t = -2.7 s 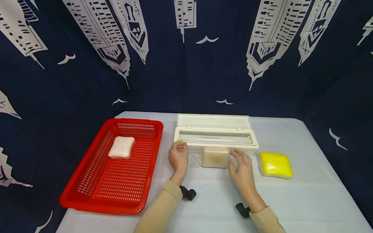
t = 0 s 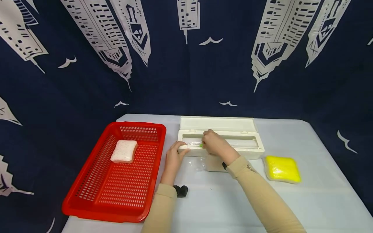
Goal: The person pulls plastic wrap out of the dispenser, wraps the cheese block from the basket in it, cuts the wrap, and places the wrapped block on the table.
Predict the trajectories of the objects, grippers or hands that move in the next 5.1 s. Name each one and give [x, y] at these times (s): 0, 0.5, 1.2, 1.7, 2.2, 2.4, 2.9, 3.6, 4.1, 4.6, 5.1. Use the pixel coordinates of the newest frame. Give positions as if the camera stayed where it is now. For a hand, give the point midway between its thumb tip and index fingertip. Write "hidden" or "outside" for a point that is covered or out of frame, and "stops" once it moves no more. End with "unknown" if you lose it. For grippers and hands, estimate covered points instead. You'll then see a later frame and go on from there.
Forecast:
white and tan cheese block in plastic wrap: [215, 163] [215, 163] [215, 163] [215, 163] [215, 163] [222, 163] stops
green cutter slider: [202, 145] [231, 145] [261, 148] stops
left hand: [192, 148] [192, 148] [193, 147] [195, 149] [197, 159] [198, 163] [207, 173] [211, 160] [220, 159] [212, 162] [211, 167]
right hand: [209, 147] [237, 147] [268, 148] [254, 151] [255, 160] [254, 164] [248, 172] [240, 159] [229, 161] [239, 163] [241, 168]

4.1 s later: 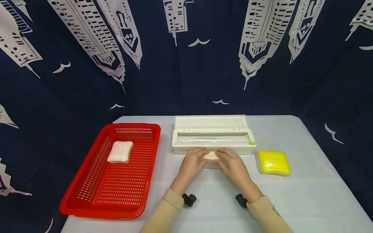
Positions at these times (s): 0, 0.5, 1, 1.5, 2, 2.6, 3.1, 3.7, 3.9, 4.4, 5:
white and tan cheese block in plastic wrap: [213, 159] [215, 160] [215, 161] [213, 175] [213, 174] [213, 174] [213, 174] [210, 172] stops
left hand: [212, 155] [205, 159] [204, 164] [200, 172] [197, 169] [206, 172] [206, 172] [203, 169] [202, 168] [191, 172] [198, 166]
right hand: [221, 156] [231, 159] [233, 163] [233, 170] [237, 169] [239, 170] [233, 167] [222, 177] [220, 178] [223, 172] [220, 172]

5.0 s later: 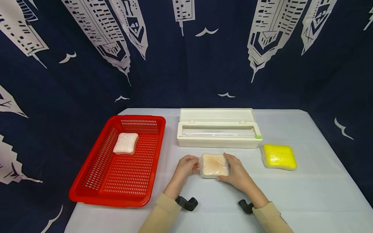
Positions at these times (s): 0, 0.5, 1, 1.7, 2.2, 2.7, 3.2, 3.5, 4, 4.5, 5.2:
white and tan cheese block in plastic wrap: [214, 166] [216, 165] [215, 164] [216, 165] [216, 167] [216, 164] [215, 167] [215, 171] [215, 172] [215, 172] [279, 180]
left hand: [203, 160] [216, 167] [225, 182] [217, 169] [205, 158] [209, 155] [208, 167] [208, 175] [194, 163] stops
right hand: [225, 166] [224, 166] [226, 165] [225, 166] [231, 159] [228, 157] [232, 169] [230, 176] [227, 171] [226, 170] [291, 178]

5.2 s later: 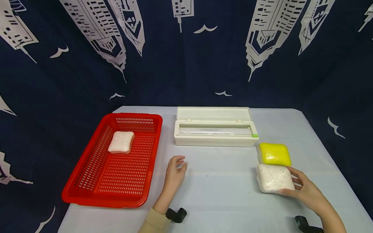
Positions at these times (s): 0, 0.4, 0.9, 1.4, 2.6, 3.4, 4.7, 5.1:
white and tan cheese block in plastic wrap: [276, 179] [284, 179] [283, 179] [284, 178] [292, 174] stops
left hand: [190, 161] [191, 161] [191, 162] [191, 159] [190, 133] [190, 131] [189, 124] [187, 123]
right hand: [287, 176] [296, 178] [295, 177] [297, 177] [253, 134] [254, 131] [255, 130] [254, 126]

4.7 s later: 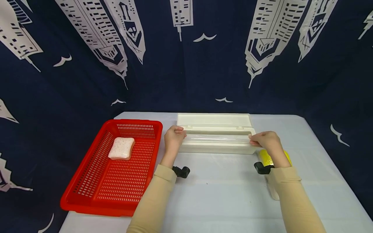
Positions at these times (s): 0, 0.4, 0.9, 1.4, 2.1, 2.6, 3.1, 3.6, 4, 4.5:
clear plastic wrap sheet: [217, 137] [216, 135] [217, 132] [218, 125] [221, 114] [223, 114] [224, 138] [222, 176] [220, 183] [218, 182]
left hand: [188, 130] [187, 129] [187, 124] [186, 110] [184, 90] [184, 92] [183, 134] [186, 197] [184, 210] [185, 209]
right hand: [256, 137] [254, 133] [257, 123] [262, 110] [273, 91] [281, 93] [288, 143] [278, 204] [268, 213] [260, 213]

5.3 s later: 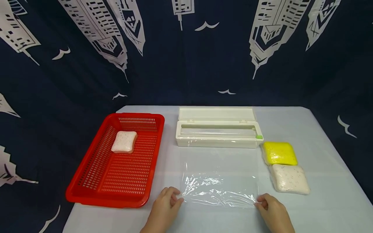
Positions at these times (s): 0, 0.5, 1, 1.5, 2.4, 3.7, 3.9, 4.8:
white cheese block with pink speckles: [124, 142] [124, 142] [126, 140] [127, 140] [178, 138] [222, 177] stops
left hand: [185, 196] [125, 133] [126, 141] [127, 144] [177, 143] [221, 178] [217, 177] [191, 201]

